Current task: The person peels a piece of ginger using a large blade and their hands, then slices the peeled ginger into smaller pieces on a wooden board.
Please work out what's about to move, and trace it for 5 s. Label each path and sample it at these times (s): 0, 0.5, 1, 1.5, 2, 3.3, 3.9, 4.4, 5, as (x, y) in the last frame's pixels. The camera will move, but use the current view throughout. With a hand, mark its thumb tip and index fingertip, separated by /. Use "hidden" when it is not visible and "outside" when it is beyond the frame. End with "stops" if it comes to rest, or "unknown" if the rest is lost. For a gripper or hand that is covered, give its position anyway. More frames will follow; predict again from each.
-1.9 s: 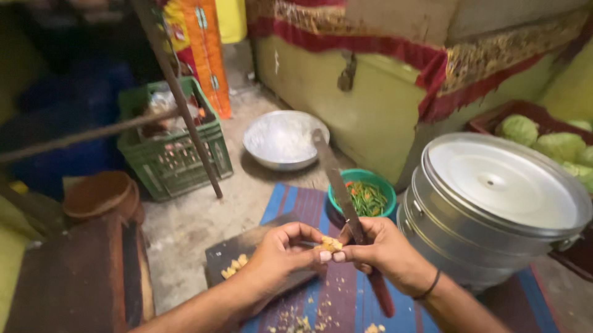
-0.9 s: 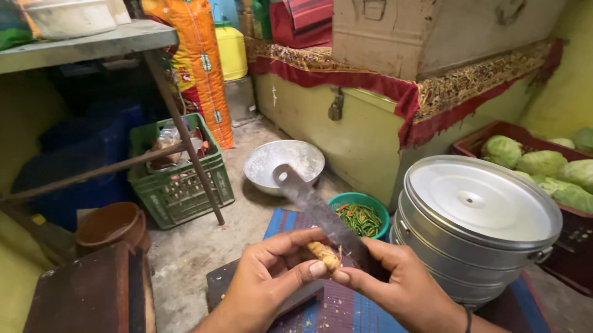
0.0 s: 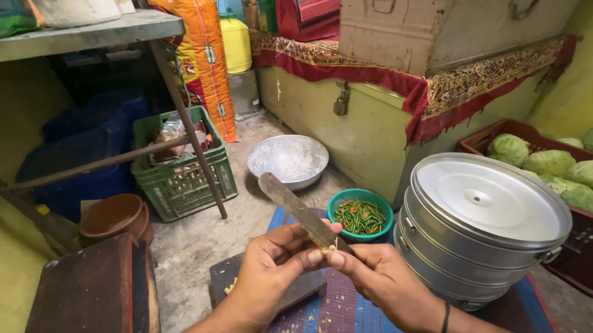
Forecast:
long knife with red handle: (339, 245) (334, 237) (340, 237) (345, 233) (347, 239) (346, 241) (341, 250) (340, 255) (350, 236)
small ginger piece: (324, 248) (319, 243) (320, 241) (320, 239) (322, 246) (324, 245) (324, 262) (324, 266) (314, 243)
left hand: (318, 253)/(328, 226) (314, 253)/(318, 228) (311, 250)/(314, 231) (315, 248)/(316, 231) (318, 256)/(319, 239) (316, 257)/(319, 233) (312, 261)/(320, 257) (312, 263)/(321, 251) (305, 245)/(314, 231)
right hand: (336, 256)/(344, 283) (342, 245)/(364, 276) (337, 249)/(353, 280) (344, 242)/(352, 270) (338, 259)/(339, 257) (342, 261)/(336, 269) (335, 273)/(358, 276) (335, 269)/(350, 292) (358, 234)/(375, 269)

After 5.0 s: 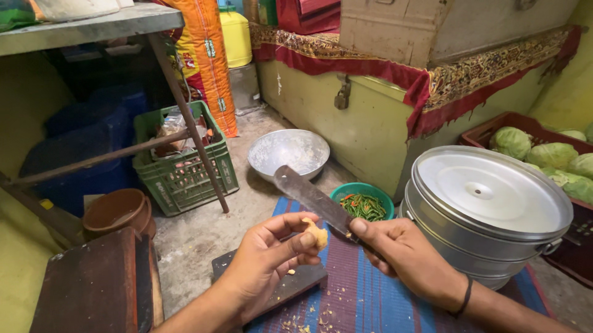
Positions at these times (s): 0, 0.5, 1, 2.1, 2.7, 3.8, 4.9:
long knife with red handle: (352, 228) (347, 241) (350, 249) (331, 273) (332, 279) (330, 286) (346, 244)
small ginger piece: (316, 235) (320, 247) (326, 266) (326, 257) (326, 266) (312, 236) (330, 259)
left hand: (307, 237)/(315, 223) (316, 246)/(325, 246) (314, 254)/(329, 257) (315, 253)/(332, 251) (313, 260)/(332, 255) (301, 233)/(314, 229) (323, 255)/(330, 253)
right hand: (359, 226)/(376, 261) (338, 259)/(357, 261) (341, 278)/(368, 265) (344, 280)/(353, 266) (342, 286)/(355, 275) (342, 293)/(363, 280) (342, 261)/(357, 268)

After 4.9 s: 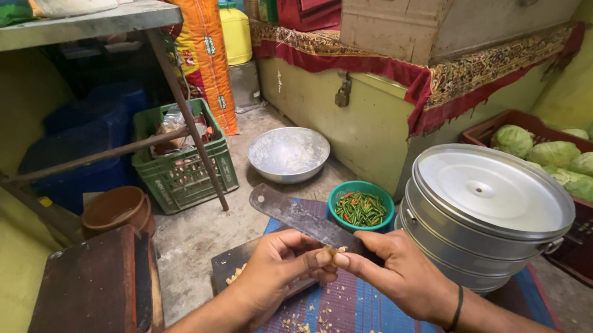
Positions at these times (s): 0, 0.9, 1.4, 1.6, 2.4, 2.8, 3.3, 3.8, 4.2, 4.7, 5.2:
long knife with red handle: (347, 241) (350, 228) (348, 233) (347, 237) (358, 237) (355, 246) (343, 251) (342, 265) (337, 264) (338, 263) (337, 271)
small ginger piece: (331, 256) (315, 228) (332, 241) (333, 244) (328, 242) (327, 248) (328, 253) (325, 254) (325, 257) (326, 252) (306, 297)
left hand: (323, 252)/(330, 250) (313, 236)/(316, 223) (325, 253)/(330, 235) (323, 254)/(328, 236) (315, 240)/(320, 229) (320, 256)/(328, 247) (323, 261)/(340, 247) (319, 261)/(337, 247) (319, 264)/(340, 249) (320, 263)/(333, 248) (300, 297)/(299, 294)
right hand: (342, 258)/(358, 265) (351, 234)/(353, 253) (338, 254)/(338, 259) (340, 252)/(338, 266) (345, 258)/(350, 252) (338, 265)/(339, 256) (344, 275)/(359, 258) (344, 277)/(360, 266) (339, 280)/(355, 262) (339, 274)/(361, 272) (333, 280)/(348, 291)

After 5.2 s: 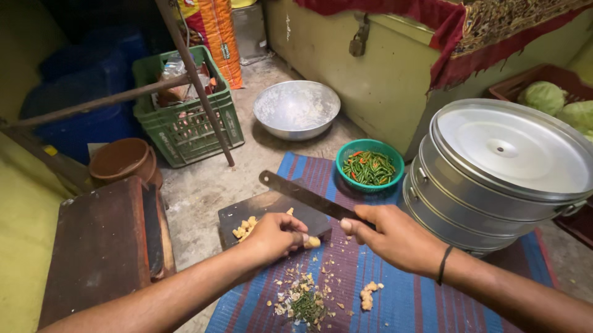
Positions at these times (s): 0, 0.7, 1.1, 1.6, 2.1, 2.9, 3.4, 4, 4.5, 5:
long knife with red handle: (347, 215) (365, 203) (375, 207) (389, 220) (396, 215) (432, 204) (425, 212) (417, 228) (420, 233) (400, 175)
small ginger piece: (311, 241) (291, 216) (291, 216) (291, 216) (291, 216) (291, 216) (291, 216) (291, 216) (291, 216) hidden
knobby ginger piece: (369, 295) (369, 295) (369, 295) (369, 295) (369, 295) (369, 295) (369, 295) (369, 295) (376, 291) (352, 177)
left hand: (306, 240)/(306, 238) (306, 249)/(304, 248) (323, 274)/(307, 250) (321, 252)/(306, 243) (318, 243)/(304, 217) (489, 171)/(486, 156) (485, 178)/(486, 164) (395, 268)/(381, 250) (374, 278)/(374, 274) (356, 161)/(367, 155)
right hand: (342, 223)/(356, 235) (358, 221)/(371, 229) (366, 233)/(369, 230) (381, 241)/(386, 240) (384, 234)/(391, 230) (416, 202)/(420, 209) (412, 205)/(417, 214) (408, 222)/(405, 228) (409, 222)/(412, 236) (391, 196)/(409, 203)

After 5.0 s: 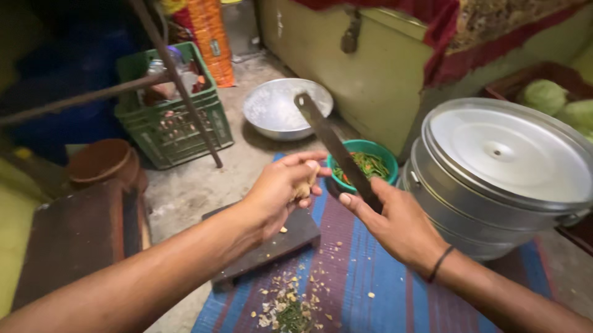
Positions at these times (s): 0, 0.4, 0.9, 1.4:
long knife with red handle: (357, 178) (302, 154) (274, 185) (279, 195)
knobby ginger piece: (307, 182) (274, 177) (272, 169) (281, 170)
left hand: (311, 165)/(324, 158) (275, 157)/(290, 137) (232, 135)/(273, 140) (249, 138)/(283, 142)
right hand: (348, 201)/(368, 207) (273, 203)/(309, 176) (264, 202)/(285, 190) (271, 204)/(295, 203)

